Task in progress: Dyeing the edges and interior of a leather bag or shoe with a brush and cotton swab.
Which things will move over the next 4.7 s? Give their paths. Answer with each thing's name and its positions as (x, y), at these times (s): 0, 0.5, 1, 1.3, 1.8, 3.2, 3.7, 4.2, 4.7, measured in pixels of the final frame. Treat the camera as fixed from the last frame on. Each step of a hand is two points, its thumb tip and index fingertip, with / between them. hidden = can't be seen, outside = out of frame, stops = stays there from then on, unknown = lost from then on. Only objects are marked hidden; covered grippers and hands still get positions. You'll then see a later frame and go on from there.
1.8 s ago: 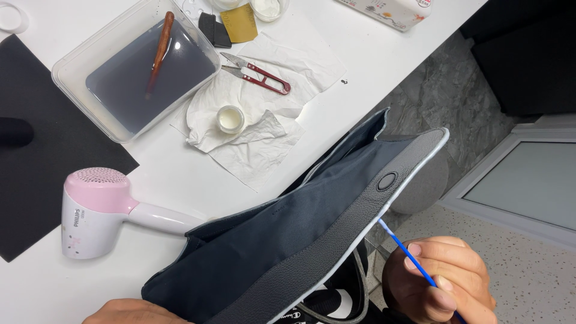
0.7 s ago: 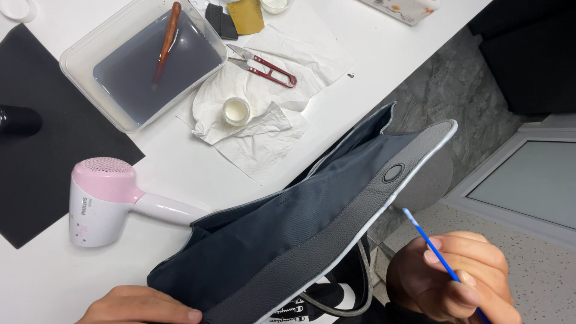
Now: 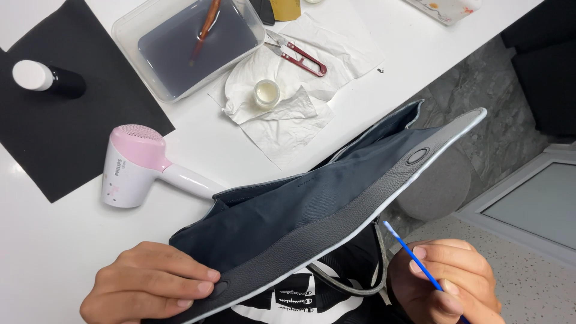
dark navy leather bag: (311, 205) (294, 216) (295, 222) (298, 228) (297, 225) (284, 228) (270, 259) (259, 265) (312, 240)
blue-handled paintbrush: (427, 273) (458, 268) (514, 6) outside (343, 13) (252, 20) stops
left hand: (176, 310)/(180, 302) outside/(184, 307) outside/(194, 311) outside/(196, 317) outside (204, 289)/(192, 297) (204, 294)/(196, 296) (214, 306)/(199, 305) (229, 322)/outside
right hand: (450, 307)/(444, 282) (474, 309)/(469, 278) (560, 2)/(542, 36) outside (341, 19)/(339, 20) (456, 226)/(473, 213) outside outside (389, 247)/(430, 216)

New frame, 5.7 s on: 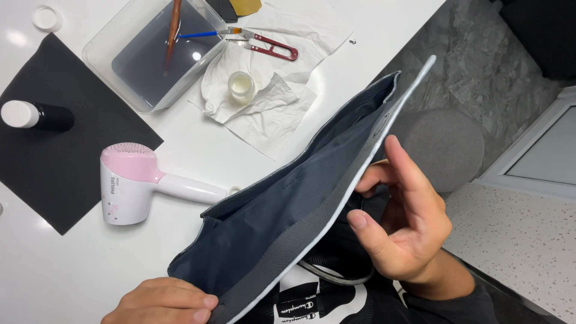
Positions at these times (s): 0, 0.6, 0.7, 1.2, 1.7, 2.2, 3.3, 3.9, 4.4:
left hand: (195, 316)/(197, 311) (198, 316)/(195, 311) (198, 315)/(196, 310) (187, 318)/(196, 308) (186, 318)/(197, 307) (184, 320)/(196, 309) outside outside outside
right hand: (354, 211)/(395, 138) (348, 217)/(386, 147) (347, 218)/(383, 149) (344, 220)/(375, 157) (342, 224)/(368, 161) (340, 228)/(365, 167) (336, 234)/(356, 179) (333, 242)/(350, 187) (332, 245)/(349, 194)

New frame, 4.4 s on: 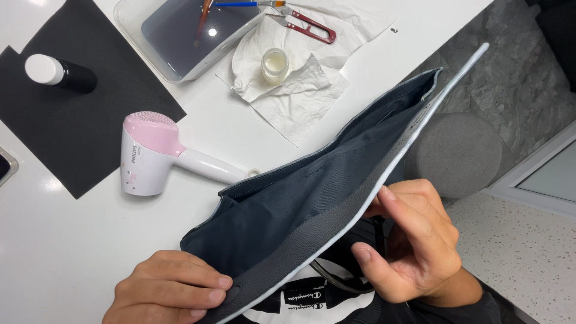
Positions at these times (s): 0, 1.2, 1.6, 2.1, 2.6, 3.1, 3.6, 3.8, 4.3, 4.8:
left hand: (192, 312)/(192, 311) (190, 315)/(195, 310) (197, 309)/(197, 308) (191, 309)/(198, 304) (192, 309)/(196, 306) (195, 309)/(196, 305) (191, 311)/(197, 305) (192, 311)/(197, 304) outside/(200, 308) outside/(201, 309)
right hand: (358, 240)/(385, 189) (350, 246)/(376, 199) (345, 247)/(370, 201) (344, 249)/(366, 204) (341, 251)/(361, 209) (336, 255)/(356, 214) (334, 256)/(351, 218) (332, 258)/(349, 219) (331, 261)/(345, 221) (329, 260)/(343, 222)

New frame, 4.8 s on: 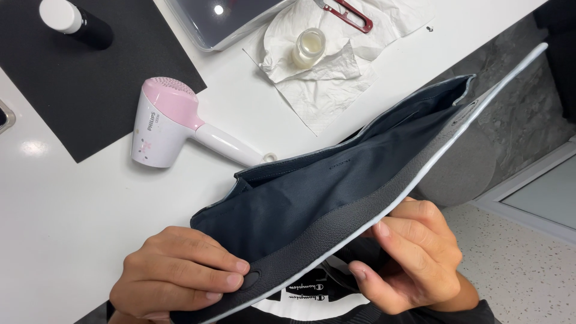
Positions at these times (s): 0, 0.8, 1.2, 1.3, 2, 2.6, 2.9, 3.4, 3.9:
left hand: (158, 319)/(212, 297) (211, 299)/(217, 292) (212, 297)/(217, 292) (220, 296)/(216, 288) (228, 276)/(218, 274) (228, 286)/(220, 278) (230, 285)/(221, 279) (231, 291)/(220, 279) (233, 288)/(222, 279)
right hand: (352, 257)/(379, 220) (350, 256)/(374, 219) (348, 254)/(372, 220) (350, 256)/(372, 223) (355, 263)/(387, 211) (350, 264)/(382, 210) (350, 264)/(380, 209) (349, 273)/(375, 210) (344, 275)/(368, 215)

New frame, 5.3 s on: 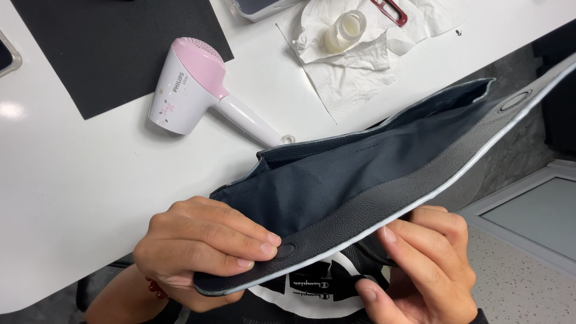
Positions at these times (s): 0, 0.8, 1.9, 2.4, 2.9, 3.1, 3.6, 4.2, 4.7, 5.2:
dark navy leather bag: (372, 174) (359, 170) (356, 165) (356, 165) (352, 164) (348, 164) (344, 164) (337, 165) (332, 166) (324, 167)
left hand: (256, 277)/(246, 264) (263, 244)/(248, 244) (259, 260)/(246, 251) (259, 266)/(247, 255) (261, 264)/(245, 256) (260, 267)/(245, 257) (258, 269)/(243, 259) (259, 267)/(243, 260) (260, 270)/(240, 262) (258, 272)/(240, 263)
right hand: (354, 277)/(386, 229) (329, 271)/(377, 212) (314, 270)/(354, 213) (306, 277)/(344, 220) (306, 278)/(341, 223) (300, 282)/(338, 226) (297, 287)/(330, 228) (296, 287)/(328, 231) (291, 293)/(318, 239) (284, 298)/(314, 241)

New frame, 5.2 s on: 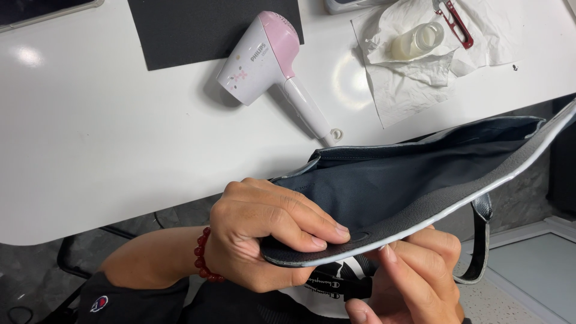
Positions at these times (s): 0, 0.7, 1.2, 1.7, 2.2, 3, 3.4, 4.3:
dark navy leather bag: (419, 179) (405, 179) (398, 178) (390, 179) (387, 177) (409, 181) (422, 204) (460, 211)
left hand: (321, 263)/(311, 248) (318, 264)/(310, 250) (319, 262)/(311, 246) (317, 261)/(311, 244) (315, 252)/(310, 242) (324, 257)/(318, 245) (297, 280)/(295, 262) (352, 302)/(321, 295)
right hand: (337, 294)/(383, 246) (324, 296)/(364, 249) (318, 291)/(355, 247) (314, 290)/(350, 243) (312, 291)/(345, 245) (323, 304)/(350, 259) outside (431, 105)/(426, 98)

